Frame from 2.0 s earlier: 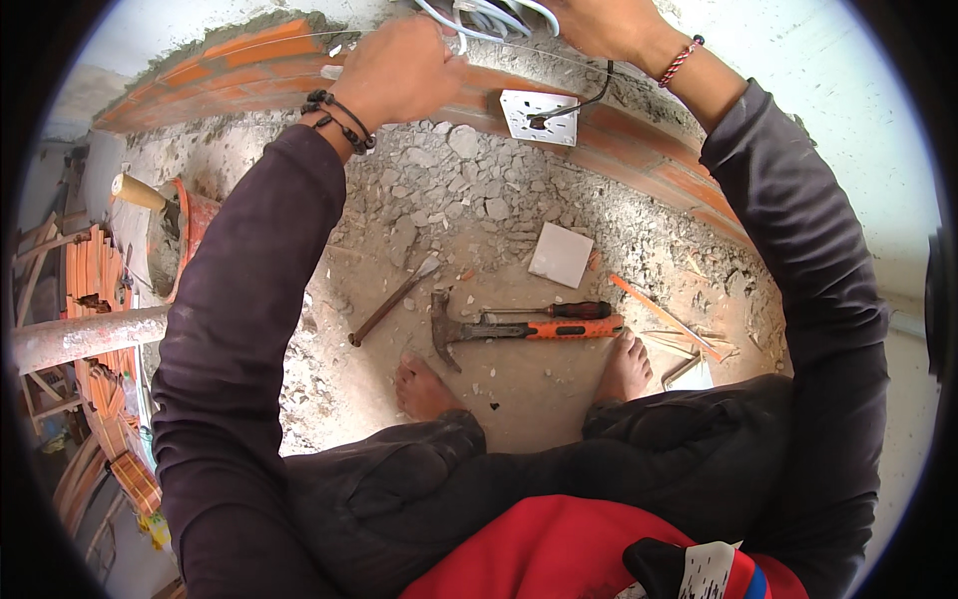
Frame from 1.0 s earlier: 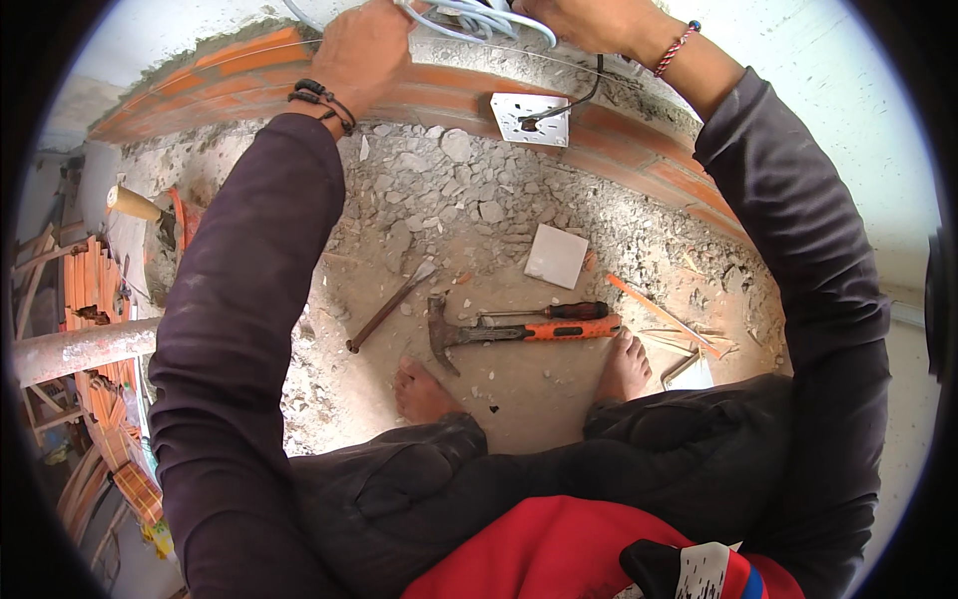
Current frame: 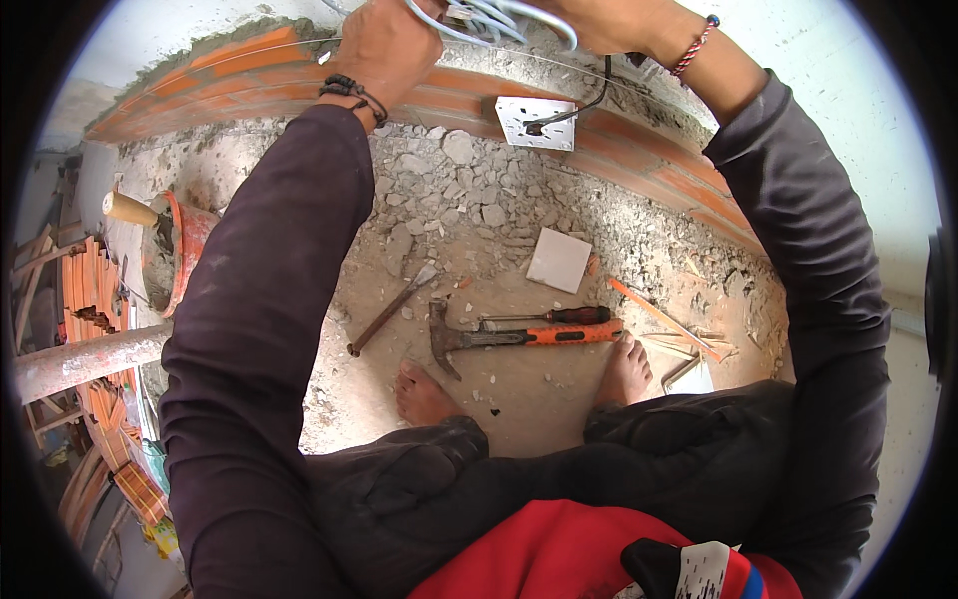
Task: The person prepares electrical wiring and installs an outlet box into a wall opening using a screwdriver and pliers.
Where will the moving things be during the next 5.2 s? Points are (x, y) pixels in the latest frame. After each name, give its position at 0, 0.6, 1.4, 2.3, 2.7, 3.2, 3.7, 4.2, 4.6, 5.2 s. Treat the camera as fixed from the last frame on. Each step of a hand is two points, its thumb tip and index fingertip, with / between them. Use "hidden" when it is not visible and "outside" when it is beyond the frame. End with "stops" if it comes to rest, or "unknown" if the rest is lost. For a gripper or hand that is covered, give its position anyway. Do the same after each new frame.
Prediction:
bundle of gray cable: (482, 19) (481, 20) (466, 24) (463, 23) (469, 18) (466, 20) (475, 24) (462, 29) (465, 20) (449, 21)
gray cable with clear plug: hidden (539, 29) (560, 57) (575, 50) (561, 73) (584, 88) (599, 121) (610, 134) (610, 128) (591, 128)
left hand: (432, 12)/(420, 16) (418, 27)/(428, 22) (447, 28)/(474, 3) (433, 27)/(427, 13) (426, 25)/(430, 20) (487, 19)/outside (414, 48)/(412, 32) (410, 27)/(372, 34) (459, 33)/(430, 41) (460, 26)/(435, 24)
right hand: outside outside/(541, 1) (519, 9)/(543, 12) (490, 10)/(538, 22) outside/(539, 15) outside/(553, 16) (533, 16)/(555, 30) (575, 42)/(578, 57) (578, 18)/(565, 51) (600, 7)/(588, 45)

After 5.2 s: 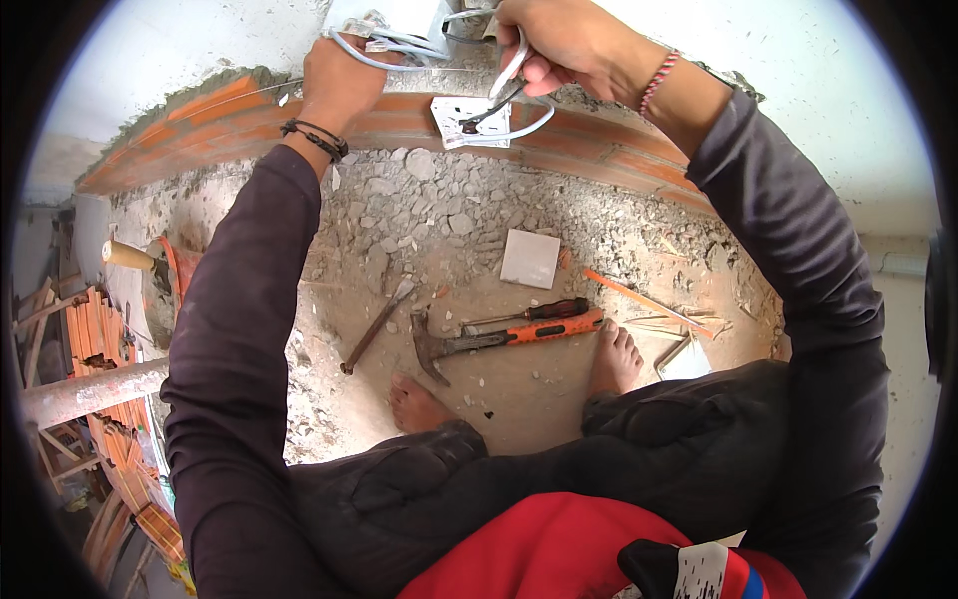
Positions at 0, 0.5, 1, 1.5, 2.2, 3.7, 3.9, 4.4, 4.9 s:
bundle of gray cable: (386, 48) (386, 48) hidden hidden hidden (416, 65) (416, 65) (416, 65) (392, 72)
gray cable with clear plug: (536, 124) (528, 125) (515, 139) (506, 127) (501, 106) (484, 145) (490, 148) (573, 141) (605, 122)
white plastic outlet box: (386, 21) (386, 21) (411, 22) (410, 30) (496, 21) (427, 56) stops
left hand: (398, 51)/(377, 52) (367, 53)/(366, 46) (467, 0)/outside (410, 29)/outside (496, 45)/(461, 22) (494, 24)/(440, 42) (491, 28)/(435, 43) (452, 16)/(428, 44) (469, 16)/(445, 45)
right hand: (514, 7)/(509, 45) (500, 23)/(500, 45) (488, 42)/(482, 58) (521, 26)/(510, 58) (518, 249)/(507, 235) (500, 79)/(487, 93) (509, 85)/(496, 100) (591, 75)/(582, 90) (410, 72)/(404, 89)

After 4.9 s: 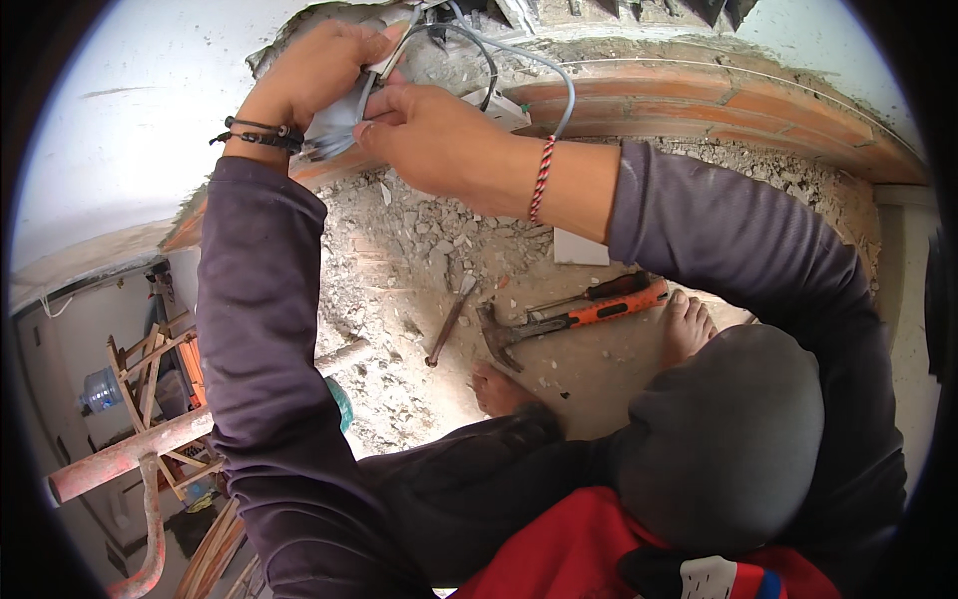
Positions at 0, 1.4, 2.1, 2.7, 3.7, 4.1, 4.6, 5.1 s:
red and black screwdriver: (591, 292) (594, 290) (533, 111) (531, 109) (529, 108) (517, 97) stops
bundle of gray cable: (332, 141) (348, 143) (348, 143) (348, 143) (348, 143) (372, 130) (399, 161) hidden
left hand: (396, 36)/(396, 68) (396, 33)/(393, 46) (400, 32)/(414, 30) (394, 30)/(407, 30) (375, 19)/(386, 20) (365, 31)/(362, 22) (366, 81)/(345, 84) (391, 86)/(372, 92)
right hand: (349, 131)/(363, 138) (612, 293)/(608, 283) (558, 136)/(517, 97) (550, 126)/(515, 95) (538, 99)/(496, 95) (521, 87)/(483, 82) (510, 92)/(476, 87) (512, 96)/(478, 88)

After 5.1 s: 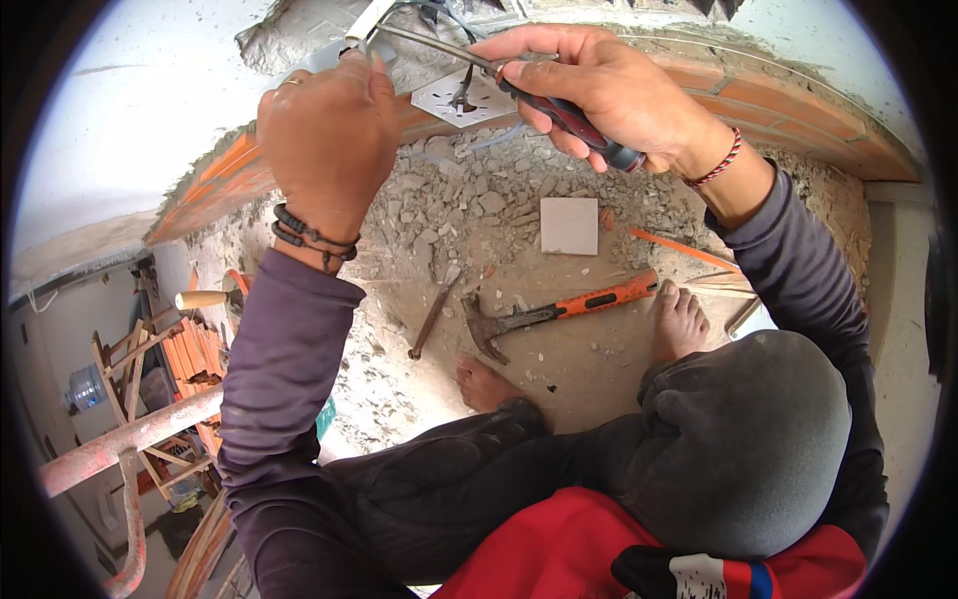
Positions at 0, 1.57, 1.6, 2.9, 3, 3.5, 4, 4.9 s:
red and black screwdriver: (513, 78) (505, 76) (504, 77) (476, 125) (473, 126) (500, 135) (520, 120) (533, 99)
bundle of gray cable: hidden (389, 109) (388, 109) (313, 104) (319, 102) (305, 106) stops
left hand: (381, 61)/(362, 68) (365, 15)/(379, 57) (365, 15)/(378, 56) (421, 39)/(447, 58) (430, 38)/(458, 60) (386, 47)/(429, 57) (385, 39)/(432, 43) (374, 21)/(407, 26)
right hand: (506, 69)/(471, 64) (506, 91)/(486, 67) (507, 92)/(486, 69) (456, 150)/(466, 130) (459, 151)/(472, 133) (491, 156)/(488, 144) (496, 119)/(507, 148) (537, 131)/(543, 132)

